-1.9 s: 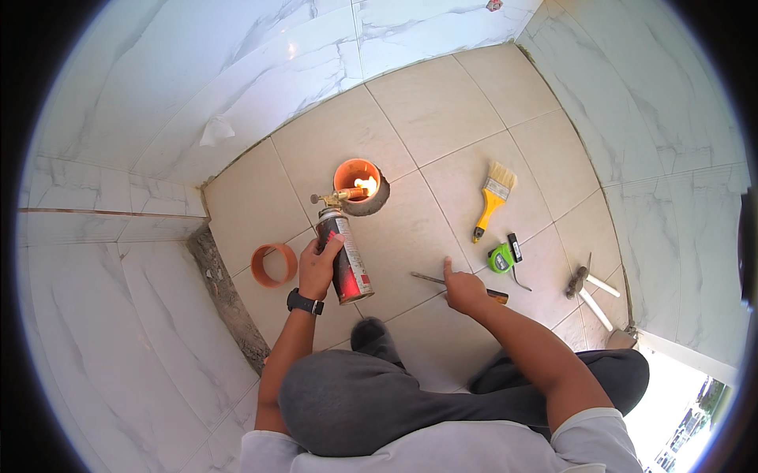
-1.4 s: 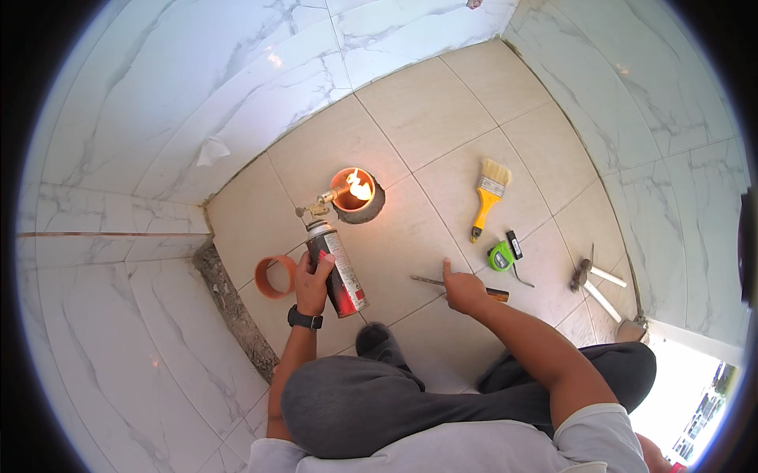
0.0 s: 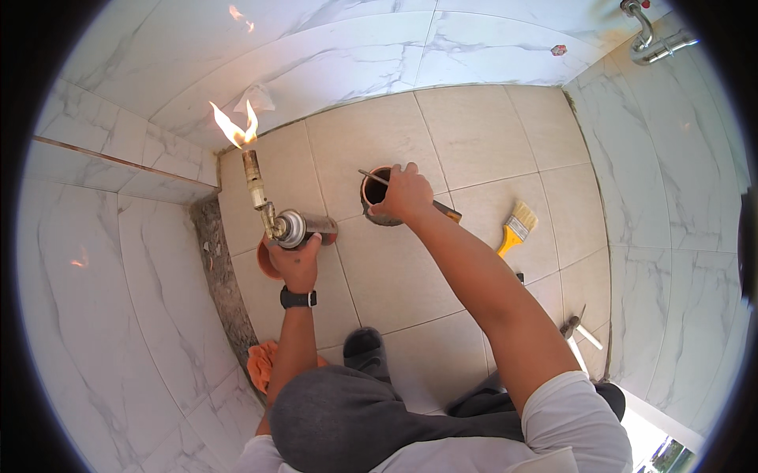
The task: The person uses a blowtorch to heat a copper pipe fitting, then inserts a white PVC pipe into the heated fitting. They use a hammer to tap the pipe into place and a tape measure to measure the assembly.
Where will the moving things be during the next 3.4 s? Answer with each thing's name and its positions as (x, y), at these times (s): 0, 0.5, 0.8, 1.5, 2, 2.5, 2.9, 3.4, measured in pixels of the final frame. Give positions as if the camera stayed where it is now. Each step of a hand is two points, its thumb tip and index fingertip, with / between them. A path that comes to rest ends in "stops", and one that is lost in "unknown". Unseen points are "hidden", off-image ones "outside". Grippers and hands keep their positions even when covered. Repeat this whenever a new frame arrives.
gas canister blowtorch: (293, 227) (369, 211) (374, 205) (444, 205) (605, 236) (603, 243) stops
wooden-handled metal file: (409, 192) (382, 250) (386, 234) (463, 224) (561, 251) (603, 264) (554, 303) (547, 347)
left hand: (315, 235)/(282, 222) (372, 222)/(340, 205) (371, 216)/(342, 199) (444, 227)/(415, 186) (367, 264)/(369, 222) (372, 224)/(367, 185) (425, 232)/(425, 202) (384, 238)/(385, 213)
right hand: (377, 209)/(404, 174) (357, 249)/(383, 235) (370, 235)/(390, 229) (422, 234)/(453, 179) (587, 235)/(607, 219) (582, 246)/(604, 234) (542, 299)/(545, 299) (599, 367)/(603, 374)

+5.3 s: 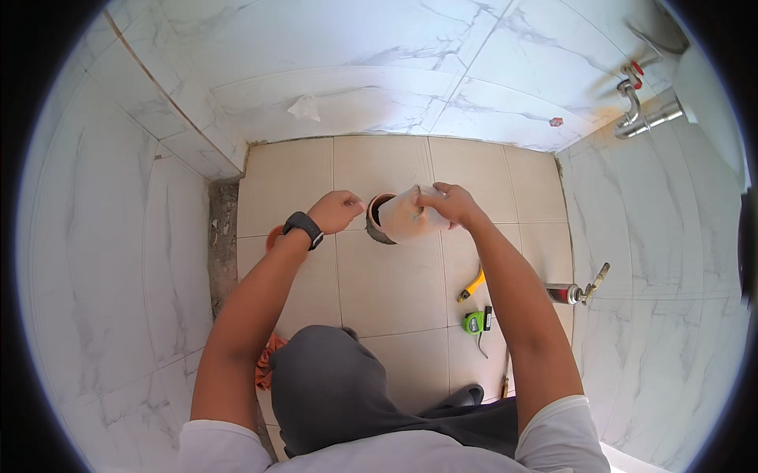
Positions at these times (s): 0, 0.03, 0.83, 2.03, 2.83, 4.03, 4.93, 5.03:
wooden-handled metal file: (506, 381) (506, 381) (506, 381) (498, 373) (423, 246) (384, 239) (344, 265) (339, 268)
whitish plastic cylinder: (411, 214) (409, 212) (391, 195) (392, 197) (396, 200) stops
left hand: (369, 205)/(363, 205) (365, 207)/(360, 208) (390, 201)/(381, 159) (385, 199)/(383, 155) (403, 203)/(396, 161) (408, 206)/(400, 163) (402, 209)/(396, 163) (402, 209)/(396, 162)
right hand: (422, 206)/(438, 191) (417, 202)/(434, 190) (383, 178)/(403, 178) (492, 393)/(500, 392) (435, 255)/(443, 253) (387, 261)/(392, 260) (331, 275)/(332, 273) (354, 287)/(354, 285)

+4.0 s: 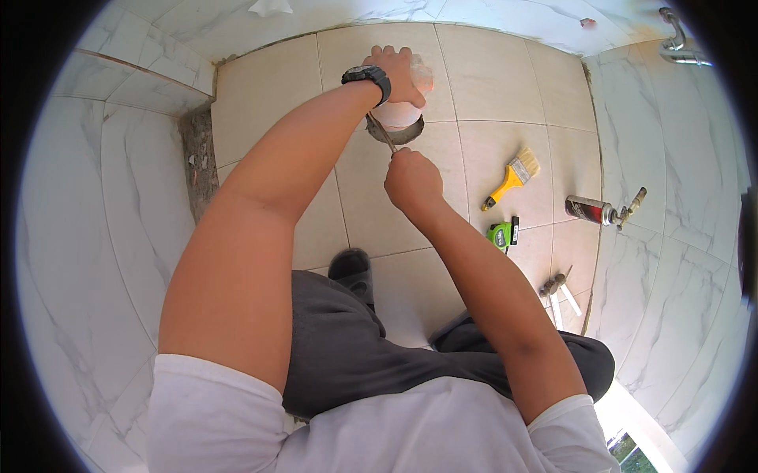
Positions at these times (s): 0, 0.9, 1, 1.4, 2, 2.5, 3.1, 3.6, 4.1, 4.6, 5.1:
wooden-handled metal file: (391, 144) (346, 180) (341, 184) (486, 125) (451, 108) (445, 100) (453, 132) (430, 152) (376, 162) (431, 159) (412, 145)
left hand: (418, 104)/(404, 57) (411, 108)/(398, 57) (410, 108)/(398, 56) (401, 107)/(391, 54) (394, 106)/(386, 53) (399, 108)/(389, 55) (406, 107)/(394, 54) stops
right hand: (396, 170)/(403, 168) (329, 194)/(331, 191) (359, 205)/(359, 202) (489, 140)/(487, 141) (463, 117)/(457, 118) (441, 95)/(437, 90) (446, 128)/(451, 136) (420, 146)/(429, 157) (380, 178)/(391, 188) (437, 180)/(441, 175) (420, 167)/(421, 170)

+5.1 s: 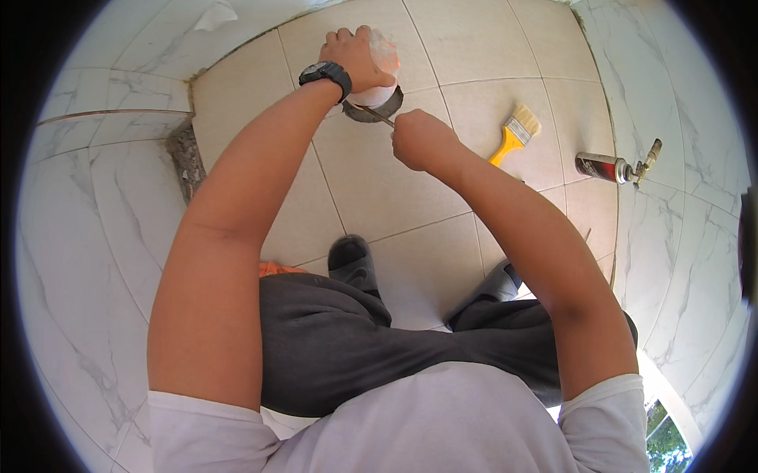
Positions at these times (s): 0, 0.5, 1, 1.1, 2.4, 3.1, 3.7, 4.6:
wooden-handled metal file: (388, 122) (380, 126) (395, 121) (392, 124) (394, 117) (411, 91) (405, 105) (390, 98)
right hand: (405, 142)/(408, 146) (390, 144)/(393, 149) (412, 137)/(410, 137) (409, 141)/(408, 142) (412, 131)/(417, 135) (435, 91)/(435, 85) (415, 101)/(439, 103) (416, 90)/(420, 89)

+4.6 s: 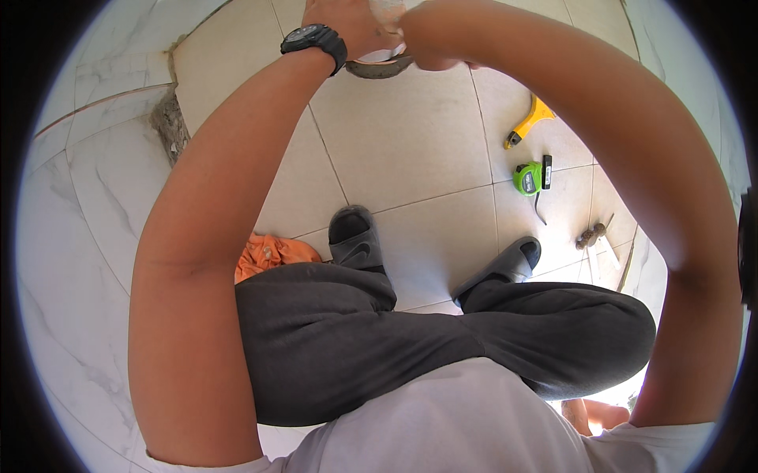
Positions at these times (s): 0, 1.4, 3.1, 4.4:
wooden-handled metal file: (399, 52) (406, 52) (511, 12) (511, 12)
whitish plastic cylinder: (386, 26) (391, 26) (366, 27) (379, 41)
left hand: (392, 24)/outside (400, 37)/outside (390, 68)/(348, 8) (333, 15)/(343, 39)
right hand: (432, 43)/(437, 42) (440, 48)/(438, 47) (347, 28)/(372, 2) (377, 21)/(385, 6)

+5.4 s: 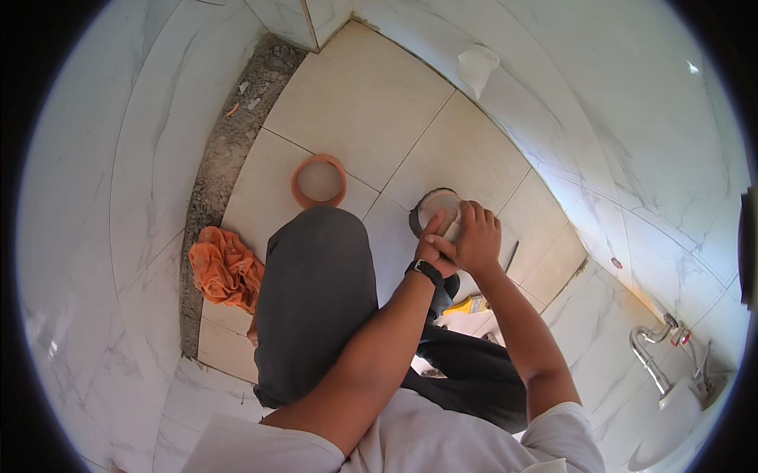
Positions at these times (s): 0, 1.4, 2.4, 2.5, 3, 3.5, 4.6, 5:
whitish plastic cylinder: (441, 213) (441, 216) (444, 211) (444, 211) (438, 213) (434, 210) (424, 181) (433, 194)
white-handled ball-peen hammer: (478, 382) (478, 382) (478, 382) (478, 382) (478, 382) (478, 382) (478, 382) (453, 401)
left hand: (436, 210)/(460, 209) (444, 208)/(455, 218) (443, 206)/(466, 215) (443, 206)/(464, 216) (431, 205)/(453, 218) (420, 195)/(441, 211) (465, 176)/(425, 145) (429, 210)/(450, 145)
right hand: (431, 235)/(465, 200) (433, 221)/(468, 212) (437, 224)/(458, 203) (434, 224)/(455, 204) (419, 222)/(444, 208) (407, 217)/(432, 206) (411, 395)/(416, 394) (409, 374)/(420, 373)

